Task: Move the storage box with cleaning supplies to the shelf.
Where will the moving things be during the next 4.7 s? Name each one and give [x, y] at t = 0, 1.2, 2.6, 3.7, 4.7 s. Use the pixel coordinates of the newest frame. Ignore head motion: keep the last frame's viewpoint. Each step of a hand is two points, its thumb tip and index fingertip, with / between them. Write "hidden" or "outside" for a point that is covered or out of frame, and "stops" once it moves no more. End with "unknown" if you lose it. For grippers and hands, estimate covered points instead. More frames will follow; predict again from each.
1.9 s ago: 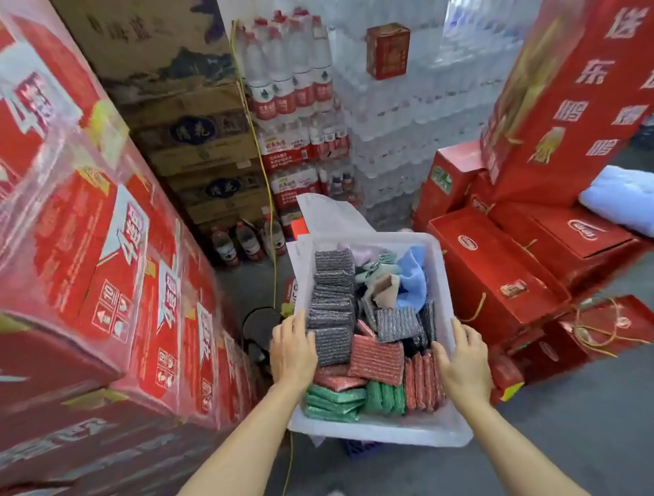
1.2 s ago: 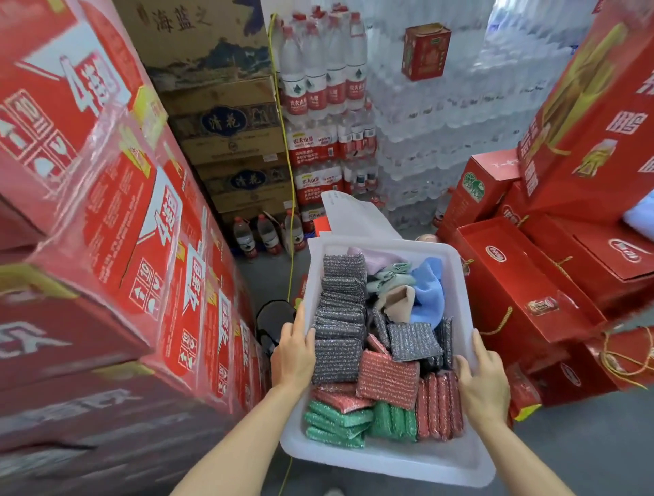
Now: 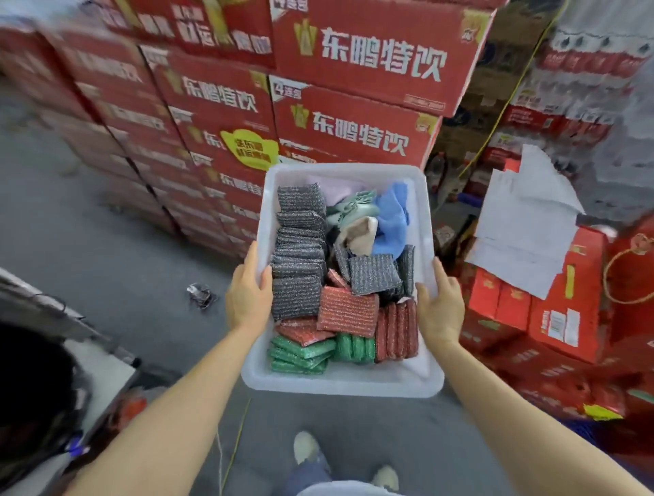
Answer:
white plastic storage box: [344, 276] [107, 183] outside outside outside
left hand: [266, 266]/[254, 241] [9, 186]/outside outside outside outside
right hand: [421, 283]/[438, 257] [144, 120]/[141, 100] outside outside outside

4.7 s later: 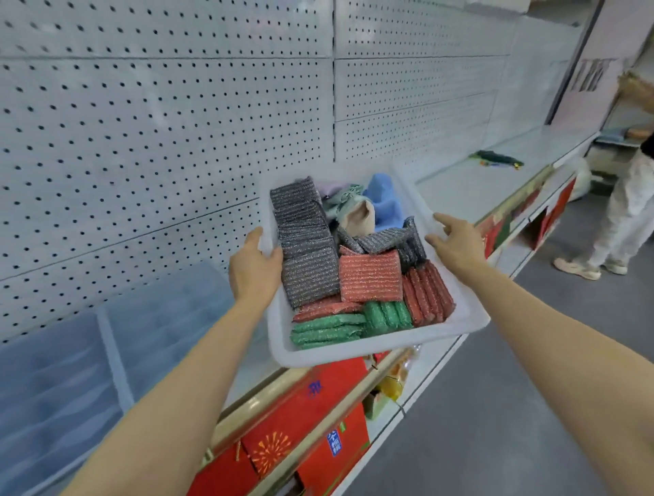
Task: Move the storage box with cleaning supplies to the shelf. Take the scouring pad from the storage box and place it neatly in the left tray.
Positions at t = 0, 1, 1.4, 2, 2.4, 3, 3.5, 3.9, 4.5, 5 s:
white plastic storage box: [363, 266] [323, 278] [335, 270] stops
gray scouring pad: [311, 277] [311, 277] [307, 276] [274, 229] [98, 280] outside outside outside outside outside
gray scouring pad: [382, 240] [382, 240] [359, 224] [357, 173] [208, 225] outside outside outside outside outside
left hand: [276, 244]/[259, 226] [271, 254]/[246, 251] [313, 285]/[300, 246] [261, 235]/[255, 212] [92, 278]/[87, 252] outside [3, 361]/[6, 343] outside [5, 381]/outside [111, 282]/[106, 269]
right hand: [426, 236]/[434, 215] [364, 227]/[357, 202] [354, 236]/[335, 234] [320, 201]/[313, 157] [213, 239]/[203, 205] [88, 306]/[88, 286] [72, 316]/[75, 297] [33, 350]/[21, 334] [47, 369]/[23, 344] [151, 268]/[155, 237]

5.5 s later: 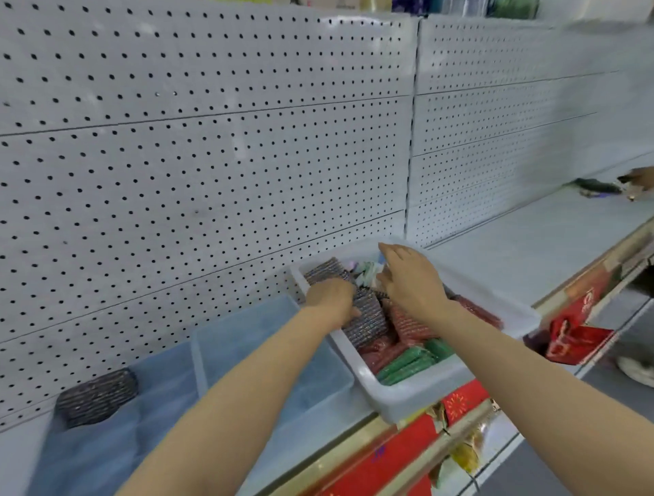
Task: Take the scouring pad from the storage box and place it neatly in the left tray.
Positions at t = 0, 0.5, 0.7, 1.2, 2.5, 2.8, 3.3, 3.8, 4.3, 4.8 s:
gray scouring pad: [364, 319] [338, 268] [314, 271] [269, 286] [94, 397] [93, 398] [100, 394] [95, 393] [104, 396] [115, 399]
gray scouring pad: hidden [360, 317] [356, 319] [361, 322] [149, 364] [134, 356] [151, 370] [164, 369] [167, 369] [170, 370]
gray scouring pad: hidden hidden hidden hidden [352, 313] [352, 313] [352, 313] [352, 313] [358, 314] [365, 316]
left hand: [359, 311]/[346, 303] [331, 268]/[324, 255] [308, 272]/[303, 260] [267, 288]/[259, 271] [89, 399]/[91, 387] [94, 409]/[92, 392] [133, 382]/[133, 358] [160, 372]/[156, 340] [254, 290]/[249, 276] [353, 314]/[347, 308]
right hand: [378, 269]/[382, 237] [364, 286]/[356, 258] [359, 325]/[344, 296] [367, 318]/[353, 304] [169, 357]/[156, 346] [153, 352]/[143, 339] [169, 355]/[158, 348] [177, 363]/[167, 346] [276, 283]/[276, 260] [378, 257]/[380, 230]

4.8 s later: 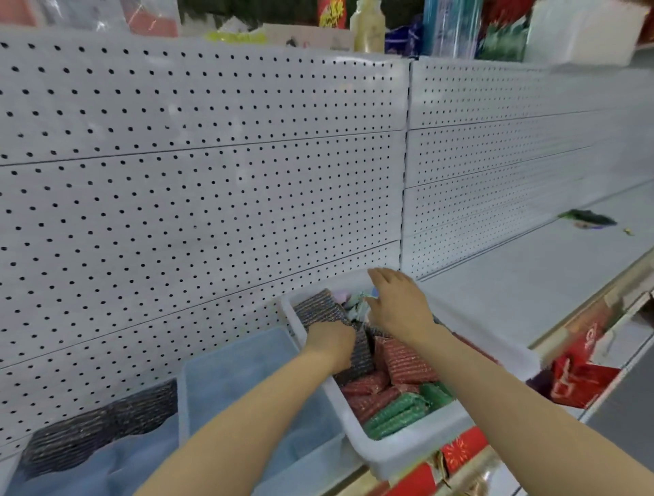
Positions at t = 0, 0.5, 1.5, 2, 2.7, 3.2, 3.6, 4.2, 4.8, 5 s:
gray scouring pad: [356, 354] [308, 298] [146, 385] [150, 400] [88, 432] [110, 415] hidden hidden [146, 401] [146, 401]
gray scouring pad: hidden [344, 348] [308, 308] [170, 370] [127, 399] [135, 407] [144, 404] stops
left hand: [343, 352]/[337, 345] [303, 298]/[298, 285] [145, 385]/[146, 363] [145, 401]/[152, 378] [92, 387]/[109, 409] [129, 428]/[122, 393] [149, 417]/[137, 372] [143, 414]/[140, 377] [280, 329]/[273, 319] [330, 333]/[321, 330]
right hand: [369, 292]/[371, 264] [348, 334]/[334, 313] [313, 306]/[306, 293] [183, 363]/[170, 351] [137, 381]/[119, 373] [158, 405]/[132, 372] [161, 401]/[137, 375] [142, 421]/[147, 374] [297, 317]/[306, 285] [340, 303]/[345, 273]

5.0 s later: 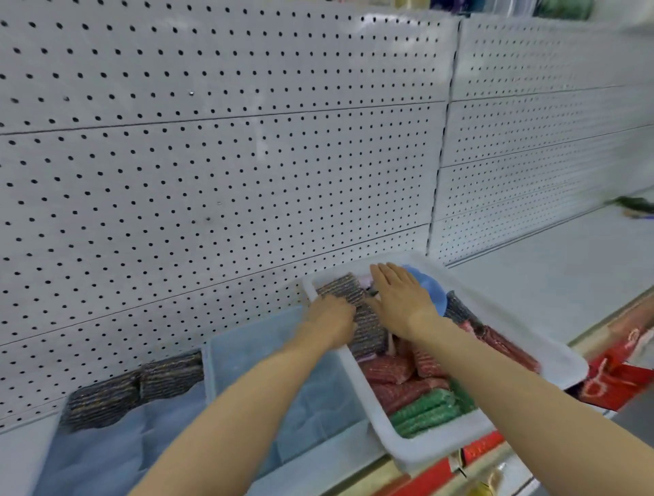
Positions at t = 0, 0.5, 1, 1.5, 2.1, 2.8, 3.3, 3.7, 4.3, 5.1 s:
gray scouring pad: [366, 332] [371, 308] [303, 288] [199, 317] [91, 427] [76, 438] [72, 444] [102, 415] [106, 421] [106, 421]
gray scouring pad: hidden [367, 336] [362, 335] [349, 286] [170, 378] [90, 433] [92, 434] [118, 421] [105, 436] [105, 436]
gray scouring pad: hidden hidden hidden hidden [345, 311] [345, 311] [345, 311] [345, 311] [345, 311] [357, 301]
left hand: [354, 320]/[345, 316] [359, 304]/[351, 290] [294, 289]/[284, 279] [192, 313]/[185, 296] [92, 418]/[91, 398] [95, 404]/[117, 376] [92, 443]/[107, 390] [139, 421]/[124, 366] [199, 356]/[192, 316] [345, 301]/[343, 289]
right hand: [367, 290]/[374, 258] [393, 277]/[393, 249] [366, 335]/[353, 318] [349, 286]/[340, 265] [189, 370]/[172, 349] [111, 422]/[94, 400] [103, 433]/[93, 412] [163, 379]/[167, 346] [237, 341]/[237, 302] [398, 286]/[391, 252]

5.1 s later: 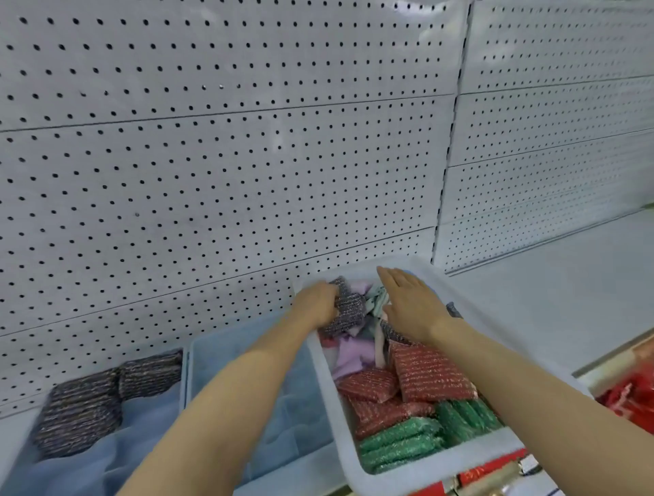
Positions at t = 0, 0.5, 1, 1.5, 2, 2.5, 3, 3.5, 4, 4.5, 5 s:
gray scouring pad: [345, 310] [286, 268] [251, 276] [128, 337] [47, 432] [50, 440] [42, 440] [67, 417] [71, 418] [68, 428] [63, 441]
gray scouring pad: hidden [317, 294] [316, 310] [320, 279] [161, 339] [128, 388] [123, 401] [129, 396] [131, 396] [145, 404] [145, 404]
left hand: [334, 308]/[333, 295] [282, 271]/[274, 265] [247, 276]/[240, 271] [127, 335]/[124, 316] [66, 414]/[69, 391] [45, 427]/[55, 415] [81, 443]/[86, 388] [117, 423]/[119, 367] [116, 426]/[113, 362] [199, 354]/[199, 308] [377, 325]/[380, 323]
right hand: [387, 297]/[382, 259] [325, 313]/[316, 270] [331, 301]/[312, 292] [343, 277]/[324, 259] [184, 337]/[173, 318] [153, 379]/[134, 362] [149, 387]/[135, 373] [150, 385]/[136, 348] [143, 400]/[139, 352] [239, 342]/[240, 292] [423, 307]/[424, 263]

